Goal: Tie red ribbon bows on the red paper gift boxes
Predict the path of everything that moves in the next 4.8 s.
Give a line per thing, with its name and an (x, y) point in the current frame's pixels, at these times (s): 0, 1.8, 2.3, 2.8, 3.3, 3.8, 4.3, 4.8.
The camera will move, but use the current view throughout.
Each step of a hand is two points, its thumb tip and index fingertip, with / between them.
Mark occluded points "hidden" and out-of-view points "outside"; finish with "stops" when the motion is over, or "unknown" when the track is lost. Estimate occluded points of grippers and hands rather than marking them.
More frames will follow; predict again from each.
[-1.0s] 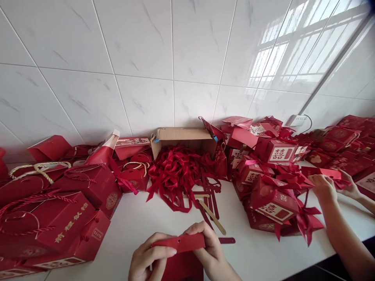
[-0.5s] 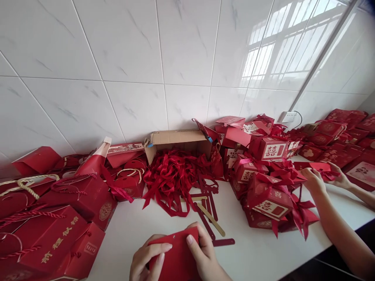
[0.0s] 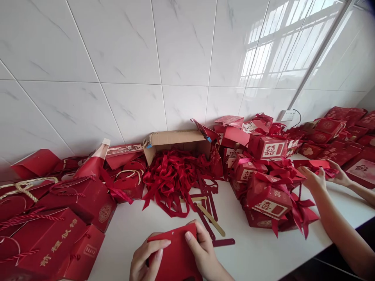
red paper gift box with window: (174, 255) (178, 269) (180, 280) outside (181, 254) (170, 233) stops
red handle strip: hidden hidden hidden hidden (197, 165) (183, 163) (176, 178) (170, 180)
pile of red ribbons: (173, 178) (174, 172) (175, 178) (174, 177) (176, 180) (164, 172) stops
left hand: (158, 250)/(166, 245) (158, 270)/(171, 260) (159, 280)/(173, 272) (160, 278)/(172, 271) (165, 258)/(175, 247) (169, 194)/(173, 194) (178, 185)/(175, 189) (170, 186)/(171, 185)
right hand: (187, 233)/(187, 242) (188, 155)/(191, 153) (157, 202)/(159, 182) (174, 166)/(175, 164) (189, 165)/(190, 169) (188, 162)/(178, 166) (179, 176)/(174, 181) (176, 177)/(175, 188)

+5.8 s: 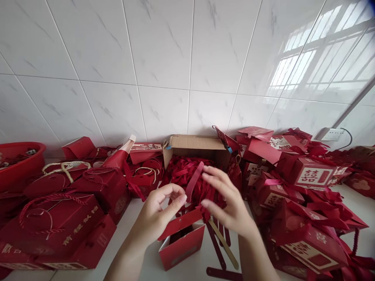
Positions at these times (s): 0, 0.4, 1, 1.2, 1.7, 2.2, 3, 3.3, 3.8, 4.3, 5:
red paper gift box with window: (182, 240) (182, 240) (182, 240) (182, 240) (186, 232) (190, 201) (196, 234) (194, 234) (192, 215) (196, 213) (190, 215)
red handle strip: (194, 182) (192, 215) (191, 244) (192, 251) (203, 233) (212, 205) (205, 201) (205, 193) (201, 197) (201, 199) (198, 199)
left hand: (186, 194)/(185, 201) (191, 208)/(190, 217) (189, 246)/(188, 254) (185, 254)/(185, 263) (182, 244)/(186, 218) (182, 188)/(178, 178) (182, 209)/(188, 205) (172, 198)/(178, 200) (181, 206)/(182, 194) (185, 215)/(193, 207) (186, 203)/(178, 205)
right hand: (206, 197)/(205, 175) (197, 216)/(191, 217) (199, 245)/(193, 263) (197, 260)/(194, 272) (205, 235)/(202, 251) (216, 212)/(217, 210) (201, 206)/(201, 204) (202, 198)/(201, 198) (203, 203)/(201, 201) (203, 203)/(213, 196) (203, 215)/(205, 204)

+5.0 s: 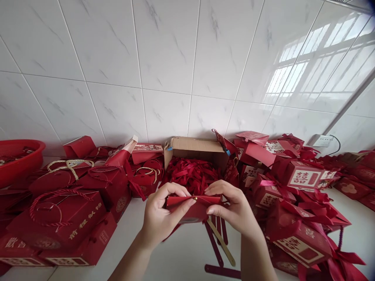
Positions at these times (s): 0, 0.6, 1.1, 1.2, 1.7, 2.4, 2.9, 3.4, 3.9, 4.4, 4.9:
red paper gift box with window: (193, 209) (203, 214) (190, 198) (189, 198) (191, 201) (192, 212) (191, 205) (192, 209) (192, 199) (195, 207) (189, 208)
red handle strip: (200, 195) (224, 194) (218, 208) (218, 210) (217, 207) (212, 212) (209, 214) (213, 204) (210, 203) (209, 202) (201, 198)
left hand: (189, 199)/(183, 200) (198, 212)/(193, 211) (199, 215)/(198, 222) (198, 214)/(197, 222) (197, 214)/(196, 219) (195, 208)/(191, 209) (192, 207)/(188, 214) (194, 207)/(192, 211) (193, 204)/(193, 212) (192, 201)/(191, 205) (186, 194)/(182, 194)
right hand: (205, 210)/(207, 200) (233, 188)/(246, 184) (209, 208)/(206, 203) (210, 209)/(204, 204) (209, 206)/(205, 205) (209, 212)/(200, 209) (208, 216)/(200, 205) (199, 211)/(199, 199) (198, 207)/(197, 204) (198, 202)/(197, 203) (194, 200)/(188, 193)

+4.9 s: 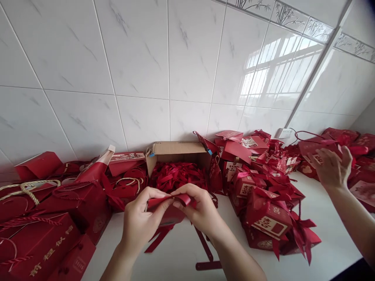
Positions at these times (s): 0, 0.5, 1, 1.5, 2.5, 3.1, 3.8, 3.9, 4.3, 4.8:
red paper gift box with window: (169, 211) (204, 155) (250, 155) (259, 174) stops
red handle strip: (182, 200) (226, 144) hidden hidden hidden hidden hidden hidden hidden hidden
red cord-handled box with gold lettering: (30, 247) (30, 247) (30, 247) (30, 247) (33, 249) (67, 275) outside stops
red box with gold rope handles: (21, 199) (21, 199) (21, 199) (21, 199) outside (9, 238) (133, 266) (133, 266) (132, 266) (123, 271)
red cord-handled box with round emblem: (87, 206) (87, 206) (87, 206) (87, 206) (74, 207) (95, 199) (172, 244) (172, 244) (172, 242) (166, 249)
left hand: (168, 198)/(164, 200) (133, 189)/(123, 181) (131, 200)/(123, 198) unknown
right hand: (176, 203)/(169, 197) (220, 146)/(213, 140) (233, 161)/(233, 160) (140, 231)/(140, 201) outside/(91, 203) outside/(134, 197) outside/(196, 242) (189, 258)/(181, 233) (185, 235)/(183, 237) (184, 272)/(172, 262)

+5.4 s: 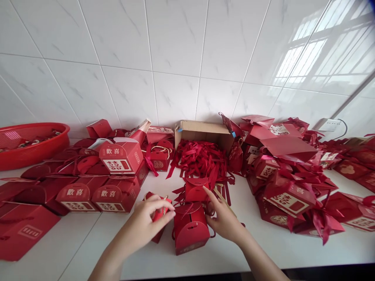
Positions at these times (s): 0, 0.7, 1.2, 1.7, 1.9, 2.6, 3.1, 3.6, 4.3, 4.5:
red cord-handled box with gold lettering: (190, 228) (194, 236) (197, 222) (198, 237) (199, 237) (209, 240) (220, 232) (220, 232) (220, 231) (218, 233)
red box with gold rope handles: (155, 219) (149, 226) (152, 231) (153, 221) (155, 223) (168, 234) (182, 234) (182, 232) stops
red cord-handled box with round emblem: (196, 190) (196, 192) (193, 190) (192, 188) (188, 188) (188, 195) (196, 194) (197, 192) stops
red double-happiness gift box: (117, 195) (117, 195) (117, 195) (117, 195) (117, 195) (122, 200) (128, 217) stops
left hand: (173, 213)/(173, 212) (191, 213)/(192, 214) (155, 211)/(156, 193) (192, 227)/(186, 191) (194, 232)/(189, 191) (117, 187)/(115, 187) (119, 204)/(119, 208) (120, 193)/(120, 194) (123, 199)/(124, 195) (122, 197)/(119, 195)
right hand: (209, 216)/(202, 186) (192, 206)/(190, 197) (205, 191)/(205, 181) (187, 205)/(188, 194) (183, 210)/(185, 196) (203, 202)/(200, 194) (214, 202)/(211, 193) stops

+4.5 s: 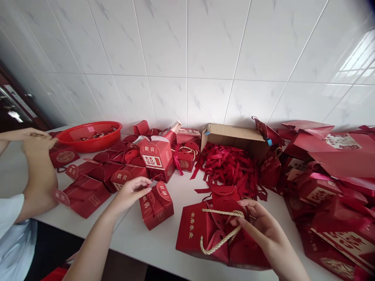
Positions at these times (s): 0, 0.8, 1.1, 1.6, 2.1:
red cord-handled box with gold lettering: (246, 251) (265, 260) outside outside (316, 266)
red box with gold rope handles: (202, 233) (216, 230) (247, 245) (271, 252) (264, 244)
red cord-handled box with round emblem: (226, 198) (241, 205) (279, 223) (299, 224) (287, 207)
red double-happiness gift box: (156, 206) (186, 221) (201, 229) (234, 220) (236, 211)
right hand: (241, 216)/(238, 205) (264, 218)/(262, 212) (312, 243)/(309, 234) (311, 244)/(311, 236) (301, 234)/(295, 211)

